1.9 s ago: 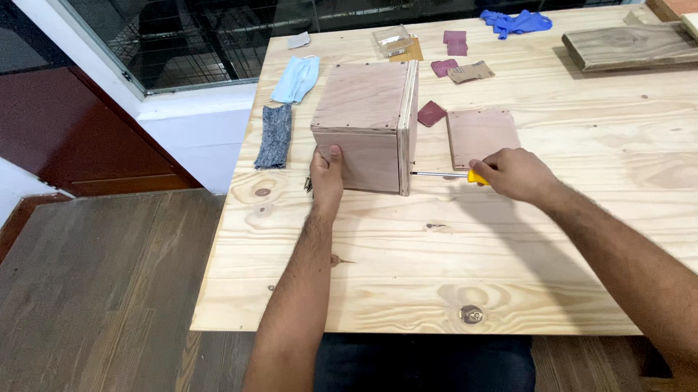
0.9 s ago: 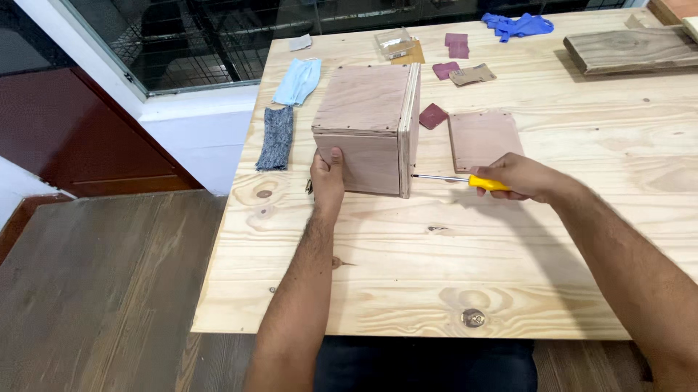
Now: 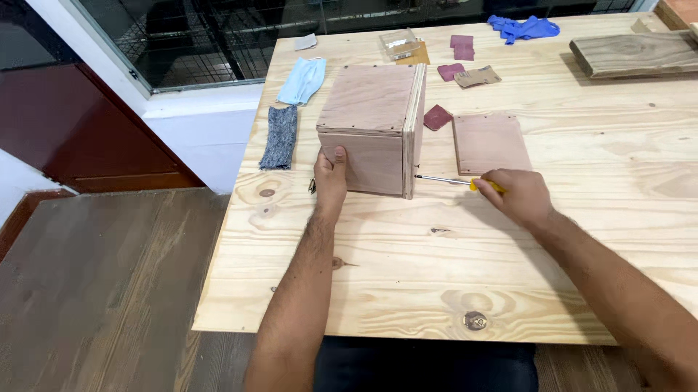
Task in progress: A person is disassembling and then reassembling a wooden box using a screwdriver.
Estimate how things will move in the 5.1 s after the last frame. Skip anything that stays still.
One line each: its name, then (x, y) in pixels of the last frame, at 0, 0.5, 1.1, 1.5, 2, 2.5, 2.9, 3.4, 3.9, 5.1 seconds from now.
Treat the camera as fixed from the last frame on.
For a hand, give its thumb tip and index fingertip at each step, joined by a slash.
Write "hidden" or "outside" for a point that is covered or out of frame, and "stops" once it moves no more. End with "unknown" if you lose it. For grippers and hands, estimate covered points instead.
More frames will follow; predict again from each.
yellow-handled screwdriver: (472, 184) (477, 179) (476, 179) (474, 185) (478, 176) (474, 176) (474, 181) (473, 180) (476, 178) (486, 172)
right hand: (477, 183)/(482, 181) (492, 165)/(510, 187) (490, 166)/(501, 183) (488, 177)/(478, 189) (486, 182)/(485, 174) (483, 178)/(491, 175) (482, 169)/(495, 195) (484, 163)/(497, 188) (484, 162)/(496, 186) (509, 173)/(507, 161)

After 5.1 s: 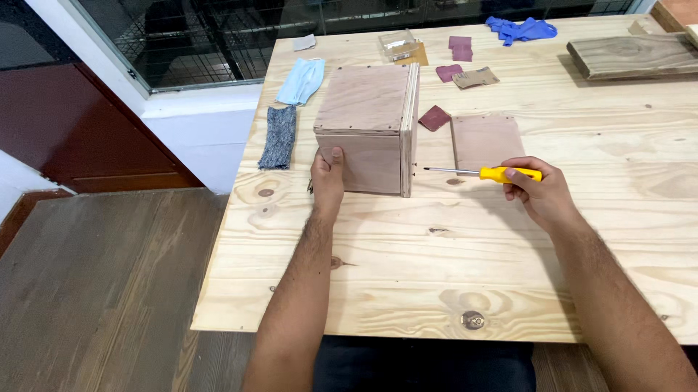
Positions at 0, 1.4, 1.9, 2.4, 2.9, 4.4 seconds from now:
yellow-handled screwdriver: (482, 173) (472, 176) (471, 178) (468, 188) stops
right hand: (505, 174)/(503, 162) (509, 155)/(505, 189) (507, 159)/(499, 173) (498, 174)/(492, 194) (496, 177)/(485, 178) (504, 171)/(488, 178)

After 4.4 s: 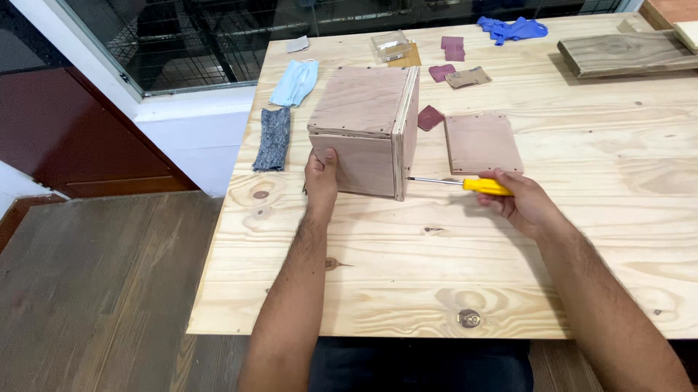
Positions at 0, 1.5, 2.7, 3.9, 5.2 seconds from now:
right hand: (497, 171)/(481, 178) (490, 189)/(481, 176) (485, 188)/(483, 169) (503, 166)/(495, 173) (503, 174)/(497, 172)

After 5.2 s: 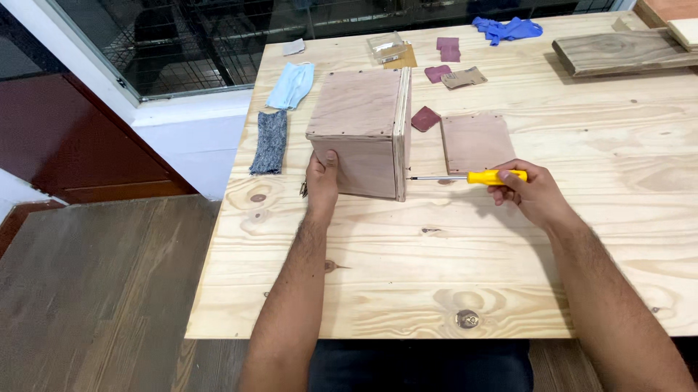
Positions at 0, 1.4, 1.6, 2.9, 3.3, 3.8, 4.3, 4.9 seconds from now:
right hand: (499, 173)/(493, 170) (502, 170)/(493, 168) (500, 173)/(496, 158) (504, 176)/(500, 163) (508, 168)/(506, 156) (504, 170)/(501, 158) (513, 162)/(496, 165) (517, 167)/(502, 155)

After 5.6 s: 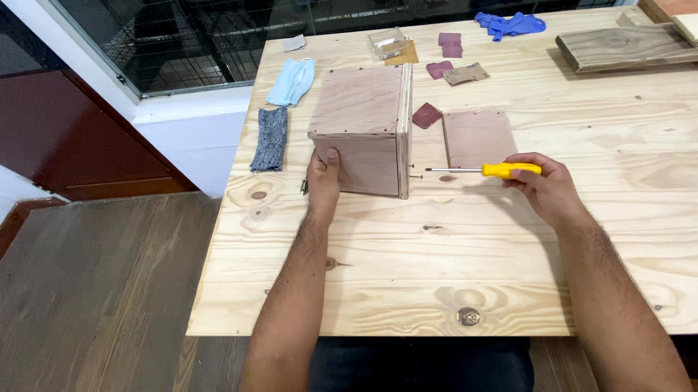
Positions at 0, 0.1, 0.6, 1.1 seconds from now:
yellow-handled screwdriver: (483, 170) (492, 167) (459, 180) (461, 178)
small metal screw: (416, 176) (416, 176) (416, 176) (433, 198)
right hand: (513, 172)/(510, 162) (518, 167)/(512, 161) (459, 194)/(458, 178) (441, 197)/(444, 195)

